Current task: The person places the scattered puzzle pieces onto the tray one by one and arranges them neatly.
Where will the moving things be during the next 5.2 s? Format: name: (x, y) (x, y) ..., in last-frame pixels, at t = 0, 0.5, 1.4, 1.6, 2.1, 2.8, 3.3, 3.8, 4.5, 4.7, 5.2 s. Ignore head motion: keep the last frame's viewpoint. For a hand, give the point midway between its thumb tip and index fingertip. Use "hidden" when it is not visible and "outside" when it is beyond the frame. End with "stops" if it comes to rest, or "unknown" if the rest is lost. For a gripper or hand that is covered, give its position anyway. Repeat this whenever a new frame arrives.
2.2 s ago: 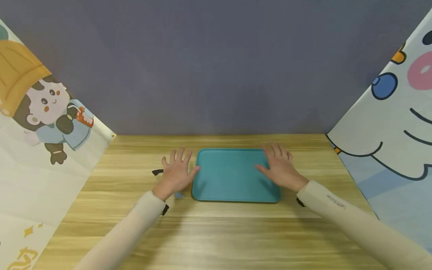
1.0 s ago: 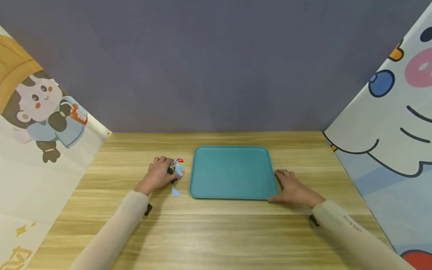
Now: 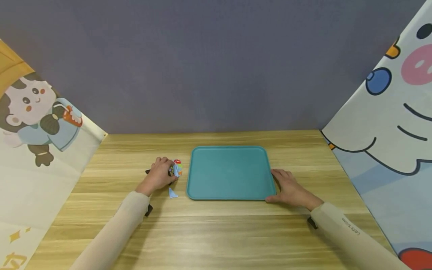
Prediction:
narrow light blue puzzle piece: (176, 170) (174, 165) (186, 162) (190, 162) (198, 163) (202, 162) stops
left hand: (177, 172) (175, 166) (186, 163) (190, 163) (199, 164) (204, 163) (205, 161) (197, 160) (173, 161) (172, 163) (174, 168)

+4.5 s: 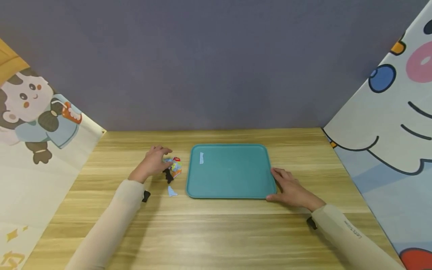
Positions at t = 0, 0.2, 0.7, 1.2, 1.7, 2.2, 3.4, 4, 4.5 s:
blue puzzle piece with yellow flower: (170, 160) (170, 160) (172, 164) (172, 163) (171, 163) (171, 161) (190, 153) (203, 156) (210, 159)
left hand: (172, 158) (172, 161) (174, 165) (176, 167) (172, 165) (171, 163) (189, 158) (203, 160) (212, 162)

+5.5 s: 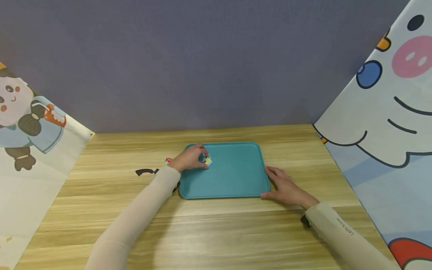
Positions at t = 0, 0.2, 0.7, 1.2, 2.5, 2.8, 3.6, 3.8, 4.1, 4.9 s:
puzzle piece with red and green pattern: (168, 160) (168, 160) (168, 160) (168, 160) (169, 163) (170, 163) (169, 164) (169, 164) (171, 160) (185, 153)
left hand: (210, 163) (207, 160) (192, 157) (177, 161) (170, 164) (171, 165) (171, 166) (171, 165) (173, 163) (186, 156)

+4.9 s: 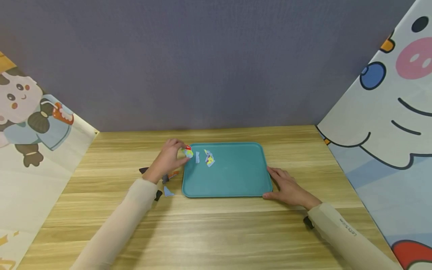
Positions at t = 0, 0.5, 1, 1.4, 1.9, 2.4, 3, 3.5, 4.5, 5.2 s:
puzzle piece with red and green pattern: (188, 151) (203, 153) (215, 158) (221, 160) stops
left hand: (189, 155) (204, 156) (218, 161) (225, 162) (225, 163) (217, 160) (190, 158) (174, 173) (172, 188) (170, 194)

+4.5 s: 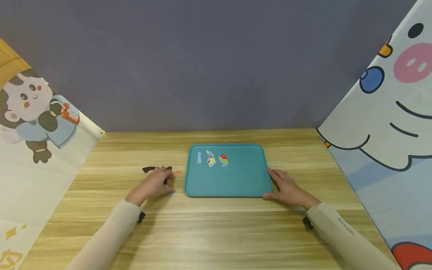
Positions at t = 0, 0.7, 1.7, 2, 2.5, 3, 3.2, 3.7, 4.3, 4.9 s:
triangular light blue puzzle piece: (173, 194) (169, 191) (171, 188) (173, 187) (178, 179) (188, 171) (191, 170) (197, 175) (197, 182) (199, 181)
left hand: (174, 187) (173, 192) (171, 190) (172, 189) (177, 181) (187, 174) (190, 172) (196, 177) (197, 184) (200, 183)

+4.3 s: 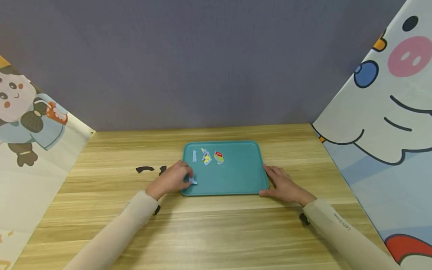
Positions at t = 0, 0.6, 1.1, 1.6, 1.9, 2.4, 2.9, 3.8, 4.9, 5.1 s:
left hand: (192, 183) (196, 182) (184, 176) (166, 178) (163, 181) (161, 177) (164, 173) (162, 169) stops

